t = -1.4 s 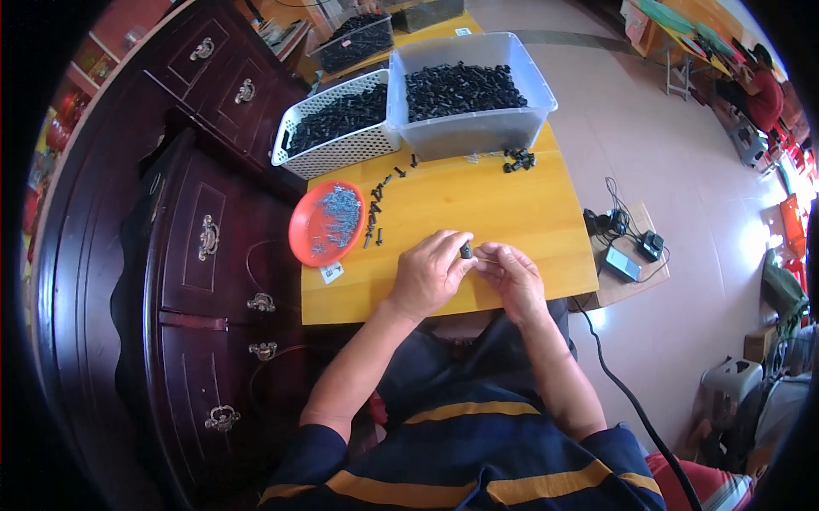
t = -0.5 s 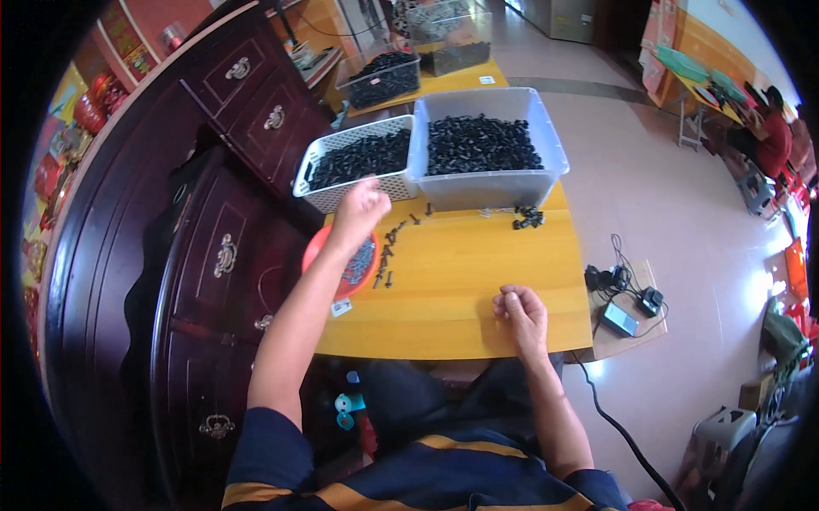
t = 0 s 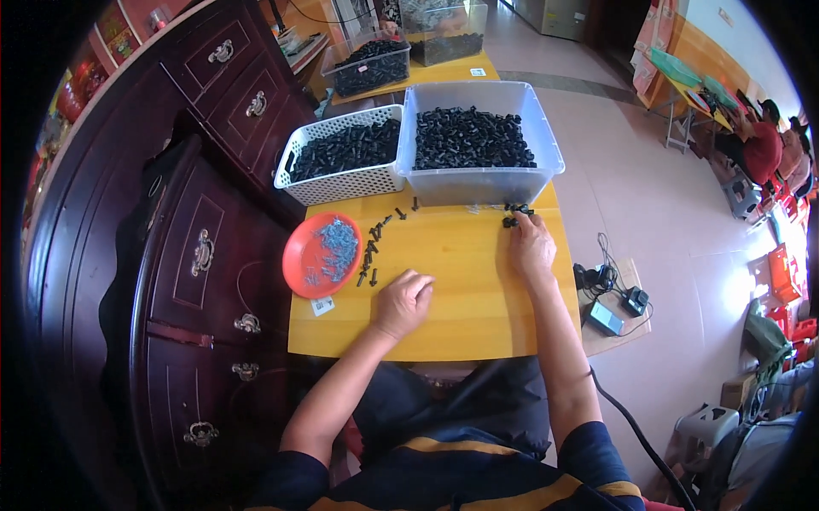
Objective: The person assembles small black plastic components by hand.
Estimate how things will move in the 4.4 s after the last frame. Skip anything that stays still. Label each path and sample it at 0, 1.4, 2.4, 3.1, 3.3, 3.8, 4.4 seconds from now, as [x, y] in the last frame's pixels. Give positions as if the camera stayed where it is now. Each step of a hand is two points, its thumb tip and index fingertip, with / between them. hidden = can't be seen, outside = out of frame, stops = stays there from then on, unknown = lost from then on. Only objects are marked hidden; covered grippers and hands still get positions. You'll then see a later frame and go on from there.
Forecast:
small black plastic cap: hidden [517, 266] [505, 265] [524, 259] [524, 258] [522, 259] [500, 280]
left hand: [429, 287]/[431, 281] [459, 259]/[457, 259] [498, 262]/[502, 257] [513, 244]/[519, 225] [520, 237]/[523, 216] [502, 258]/[499, 255] [454, 298]/[459, 291]
right hand: [517, 227]/[517, 218] [512, 270]/[519, 266] [508, 273]/[509, 266] [524, 263]/[526, 259] [524, 264]/[525, 260] [521, 264]/[523, 260] [506, 282]/[506, 275]

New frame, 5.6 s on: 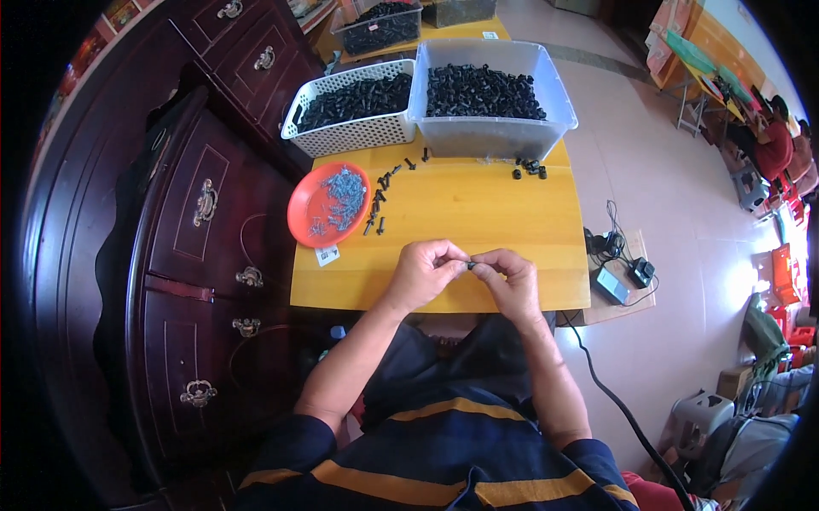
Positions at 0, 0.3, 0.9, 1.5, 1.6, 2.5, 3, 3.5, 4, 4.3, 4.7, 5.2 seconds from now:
small black plastic cap: [471, 264] [463, 264] [463, 258] [463, 251] [463, 250] [411, 257] hidden hidden hidden hidden hidden hidden
small black plastic cap: hidden hidden hidden hidden hidden hidden hidden [544, 175] [545, 187] [541, 195] [551, 188] [533, 209]
left hand: [464, 265]/[467, 261] [457, 262]/[459, 260] [459, 255]/[462, 250] [462, 256]/[468, 236] [462, 256]/[467, 239] [404, 261]/[417, 253] [421, 223]/[425, 214] [429, 252]/[432, 245] [429, 250]/[432, 244] [430, 251]/[432, 244] [432, 248]/[434, 240] [454, 196]/[457, 179]
right hand: [477, 267]/[477, 262] [468, 268]/[470, 264] [463, 258]/[459, 258] [474, 246]/[464, 247] [474, 246]/[463, 248] [508, 235]/[507, 235] [510, 231]/[512, 228] [543, 181]/[547, 170] [542, 190]/[545, 183] [547, 172]/[548, 166] [548, 187]/[551, 185] [534, 207]/[540, 206]

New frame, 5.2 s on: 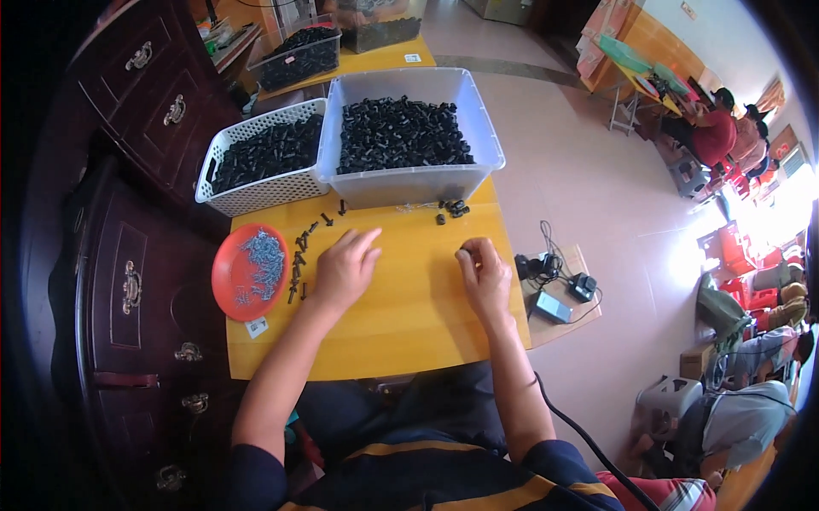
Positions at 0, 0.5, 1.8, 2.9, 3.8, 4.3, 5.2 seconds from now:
small black plastic cap: [462, 252] [445, 279] [441, 318] [434, 322] [419, 310] [416, 323] [409, 330]
small black plastic insert: hidden hidden hidden hidden [375, 328] [404, 323] [407, 329]
left hand: [375, 252]/[377, 233] [399, 217]/[398, 212] [441, 320]/[439, 315] [471, 225]/[466, 222] [372, 328]/[373, 323] [399, 325]/[398, 318] [403, 331]/[401, 326]
right hand: [462, 253]/[469, 251] [447, 284]/[451, 277] [448, 324]/[438, 315] [453, 322]/[440, 317] [437, 316]/[427, 307] [427, 326]/[422, 318] [419, 333]/[416, 328]

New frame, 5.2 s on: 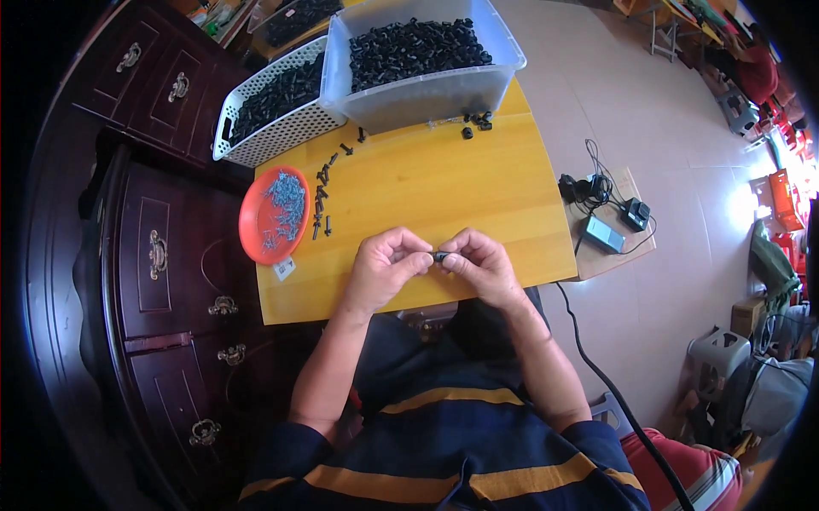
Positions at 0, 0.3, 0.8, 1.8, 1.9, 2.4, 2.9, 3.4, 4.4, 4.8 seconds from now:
small black plastic cap: [440, 257] [436, 254] [451, 239] [445, 240] [444, 240] [436, 236] hidden hidden hidden hidden
small black plastic cap: [467, 133] [467, 133] [467, 133] [467, 133] [467, 133] [467, 133] [467, 133] [472, 155] [482, 176] [482, 182]
left hand: [429, 257]/[427, 252] [430, 257]/[429, 254] [443, 257]/[442, 224] [446, 246]/[449, 227] [445, 246]/[449, 225] [436, 242]/[441, 223] [274, 129]/[273, 114] [408, 150]/[412, 134] [427, 138]/[429, 126] [419, 143]/[414, 141]
right hand: [448, 259]/[445, 254] [442, 261]/[440, 255] [458, 246]/[450, 241] [455, 237]/[442, 235] [455, 235]/[441, 235] [445, 236]/[439, 239] [464, 152]/[467, 144] [469, 160]/[473, 156] [487, 184]/[492, 180] [485, 191]/[490, 187]

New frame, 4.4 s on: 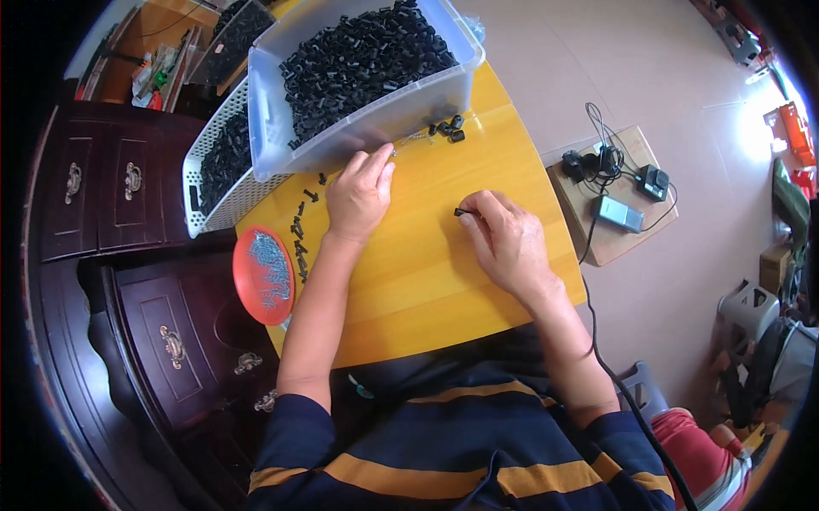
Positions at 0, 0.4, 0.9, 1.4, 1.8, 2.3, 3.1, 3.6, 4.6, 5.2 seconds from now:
small black plastic cap: [459, 212] [460, 218] hidden hidden hidden hidden hidden hidden hidden [434, 313]
tiny metal spring: hidden hidden hidden hidden hidden hidden hidden [371, 352] [424, 334] [413, 324]
left hand: [393, 165]/[391, 150] [385, 173]/[379, 171] [416, 274]/[416, 267] [426, 335]/[424, 322] [411, 338]/[406, 339] [377, 340]/[380, 350] [290, 317]/[291, 309] [364, 362]/[361, 347] [414, 342]/[412, 340] [407, 330]/[405, 327]
right hand: [468, 218]/[473, 211] [467, 226]/[472, 220] [444, 272]/[444, 268] [432, 326]/[431, 332] [424, 342]/[428, 339] [395, 367]/[406, 358] [375, 362]/[385, 360] [379, 353]/[388, 358] [450, 299]/[430, 323] [442, 313]/[435, 297]

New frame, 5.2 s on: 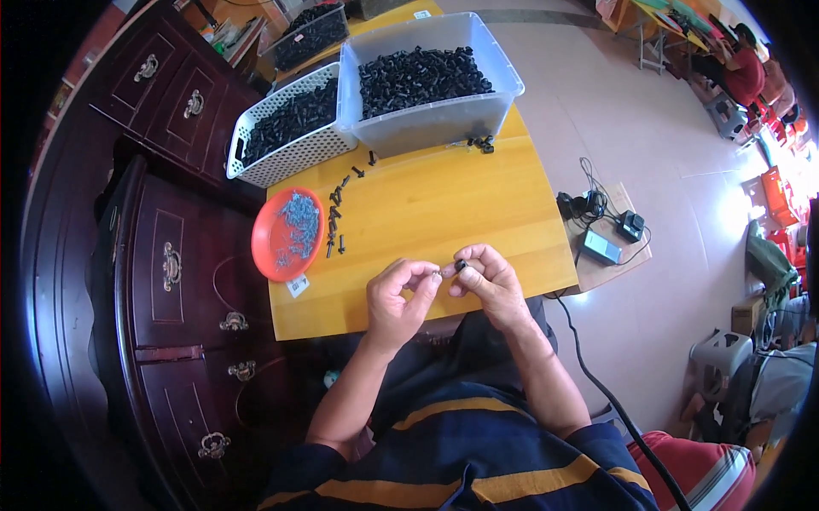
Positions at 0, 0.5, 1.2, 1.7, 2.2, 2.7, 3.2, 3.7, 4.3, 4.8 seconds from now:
small black plastic cap: [459, 266] [464, 269] [472, 259] [476, 257] [475, 258] [473, 258] [474, 254] [470, 255] [462, 259] [456, 253]
small black plastic insert: hidden hidden hidden hidden hidden hidden [437, 236] [461, 254] [457, 259] hidden
left hand: [435, 276]/[434, 273] [441, 272]/[440, 268] [462, 262]/[467, 248] [475, 165]/[464, 146] [472, 162]/[466, 146] [470, 157]/[469, 154] [435, 237]/[438, 229] [457, 256]/[458, 249] [455, 259]/[455, 256] [449, 255]/[451, 249]
right hand: [466, 266]/[460, 256] [470, 271]/[466, 259] [479, 258]/[473, 252] [484, 256]/[475, 252] [484, 255]/[475, 254] [482, 257]/[472, 254] [480, 254]/[474, 248] [477, 256]/[475, 249] [468, 263]/[470, 257] [459, 257]/[460, 253]

